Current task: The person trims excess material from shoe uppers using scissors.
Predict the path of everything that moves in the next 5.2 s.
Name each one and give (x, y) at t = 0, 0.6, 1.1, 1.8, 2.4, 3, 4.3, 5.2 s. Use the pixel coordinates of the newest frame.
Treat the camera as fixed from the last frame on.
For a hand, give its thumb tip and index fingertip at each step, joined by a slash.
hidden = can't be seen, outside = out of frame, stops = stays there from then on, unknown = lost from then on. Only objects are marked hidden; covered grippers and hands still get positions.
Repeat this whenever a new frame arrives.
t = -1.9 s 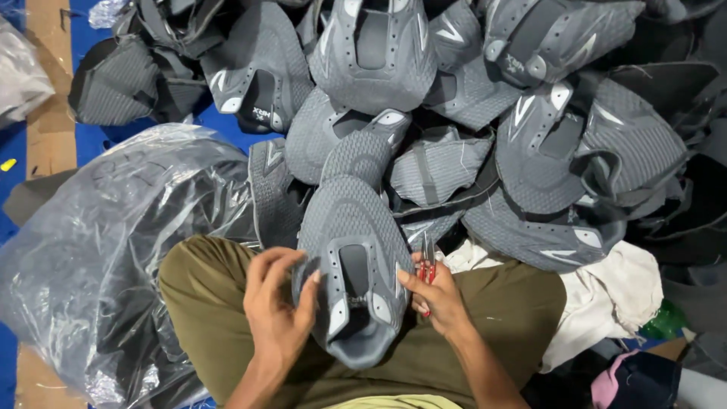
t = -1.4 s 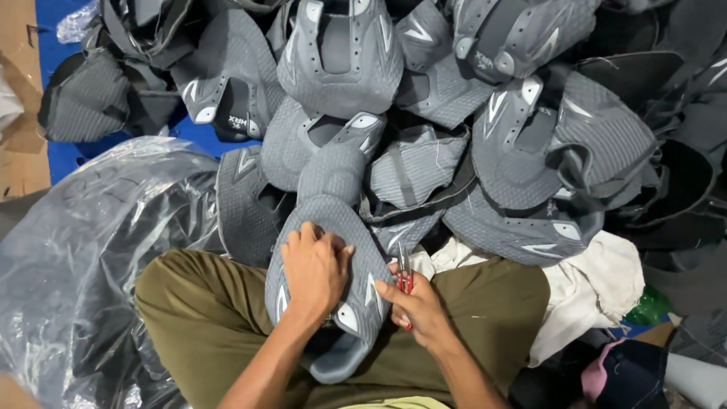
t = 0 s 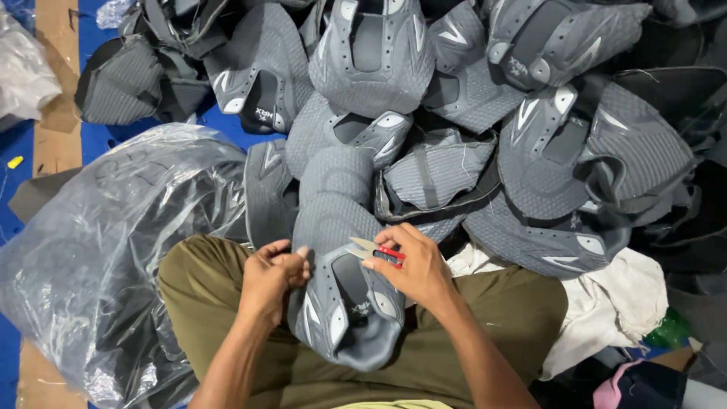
gray shoe upper: (346, 282) (347, 283) (344, 276) (348, 275) (355, 275) (369, 260) (373, 266) (366, 251)
red-handled thread snips: (379, 252) (382, 253) (372, 245) (347, 243) (406, 248) (451, 224) hidden (439, 260)
left hand: (303, 250)/(292, 240) (319, 240)/(315, 239) (328, 250)/(330, 232) (320, 254)/(319, 229) (251, 259)/(228, 236) (305, 237)/(317, 220) (251, 240)/(322, 241) (329, 275)/(304, 241)
right hand: (367, 261)/(381, 241) (369, 261)/(379, 241) (362, 257)/(370, 237) (347, 251)/(357, 239) (397, 259)/(400, 236) (438, 234)/(435, 226) (482, 297)/(474, 292) (415, 264)/(423, 268)

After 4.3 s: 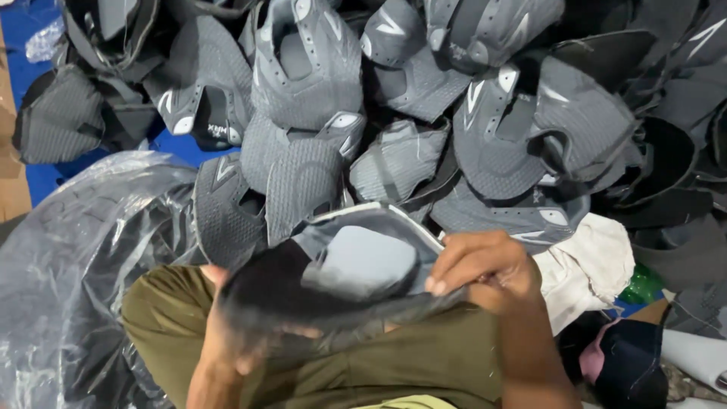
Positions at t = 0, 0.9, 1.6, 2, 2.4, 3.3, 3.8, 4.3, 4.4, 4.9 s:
gray shoe upper: (346, 278) (345, 257) (348, 261) (343, 263) (329, 275) (330, 278) (333, 272) (333, 271) stops
red-handled thread snips: hidden (418, 256) (416, 255) (413, 257) (396, 270) (417, 268) (406, 268) (396, 255) (396, 256) (420, 254)
left hand: (216, 268)/(294, 257) (309, 287)/(279, 256) (337, 268)/(328, 242) (361, 296)/(359, 279) (361, 253)/(359, 240) (371, 271)/(365, 271) (370, 269)/(366, 267) (370, 269)/(365, 267) (370, 268)/(365, 266) (372, 260)/(367, 261)
right hand: (459, 295)/(450, 291) (395, 263)/(404, 266) (396, 265)/(410, 273) (393, 266)/(402, 275) (378, 284)/(391, 284) (399, 279)/(406, 265) (400, 279)/(416, 263) (396, 263)/(408, 260) (397, 264)/(410, 263) (406, 259)/(424, 249)

